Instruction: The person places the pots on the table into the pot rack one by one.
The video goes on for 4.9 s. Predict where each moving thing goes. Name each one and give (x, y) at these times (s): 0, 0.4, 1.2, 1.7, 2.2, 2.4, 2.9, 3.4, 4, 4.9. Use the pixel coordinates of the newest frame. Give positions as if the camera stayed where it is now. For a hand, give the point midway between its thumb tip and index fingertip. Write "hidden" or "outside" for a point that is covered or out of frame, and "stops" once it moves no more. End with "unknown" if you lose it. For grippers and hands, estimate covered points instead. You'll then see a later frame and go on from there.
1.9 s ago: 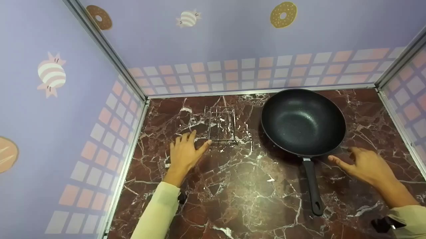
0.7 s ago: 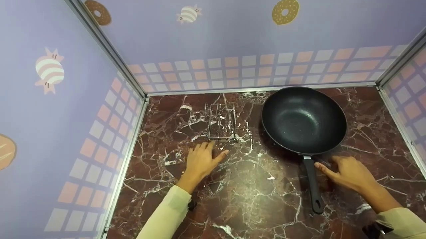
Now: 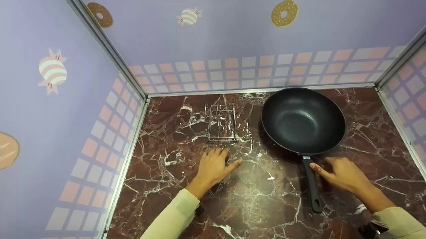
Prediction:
left hand: (232, 151) (241, 152) (267, 160) (285, 174) (298, 183) (300, 185) (308, 189) (314, 189) (319, 190) (324, 191)
right hand: (315, 166) (308, 162) (302, 162) (299, 162) stops

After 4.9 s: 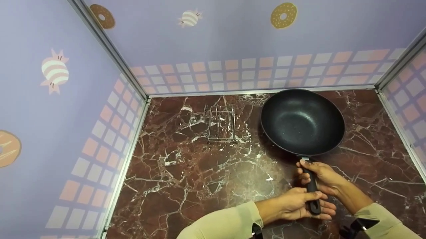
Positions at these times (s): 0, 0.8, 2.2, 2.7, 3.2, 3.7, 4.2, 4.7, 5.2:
black wok with long handle: (303, 126) (302, 125) (303, 110) (296, 104) (293, 96) (288, 90) (280, 85) (269, 79) (259, 78)
left hand: (322, 192) (321, 192) (299, 192) (293, 189) (288, 185) (279, 185) (270, 182) (260, 178) (249, 174)
right hand: (297, 161) (299, 161) (288, 159) (281, 156) (277, 146) (271, 149) (263, 147) (254, 143) (244, 140)

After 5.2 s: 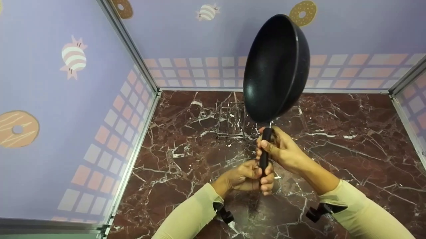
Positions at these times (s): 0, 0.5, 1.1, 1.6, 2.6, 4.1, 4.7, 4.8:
black wok with long handle: (276, 74) (265, 70) (252, 70) (245, 72) (235, 78) (224, 84) (221, 87) (221, 88)
left hand: (261, 169) (252, 166) (239, 165) (229, 164) (221, 165) (216, 170) stops
right hand: (257, 135) (247, 132) (236, 133) (227, 133) (220, 134) (216, 139) (214, 141) (214, 142)

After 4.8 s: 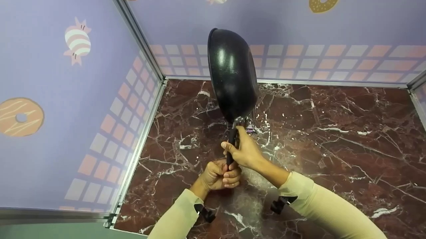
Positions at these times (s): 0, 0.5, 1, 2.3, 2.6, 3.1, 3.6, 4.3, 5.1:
black wok with long handle: (234, 78) (231, 82) (232, 85) (231, 89) stops
left hand: (226, 166) (222, 167) (219, 168) (218, 168) (217, 168) (220, 166) (223, 163) (226, 162) (227, 161)
right hand: (224, 135) (222, 135) (219, 136) (218, 138) (217, 138) (217, 139) (215, 141) (219, 142) (222, 142)

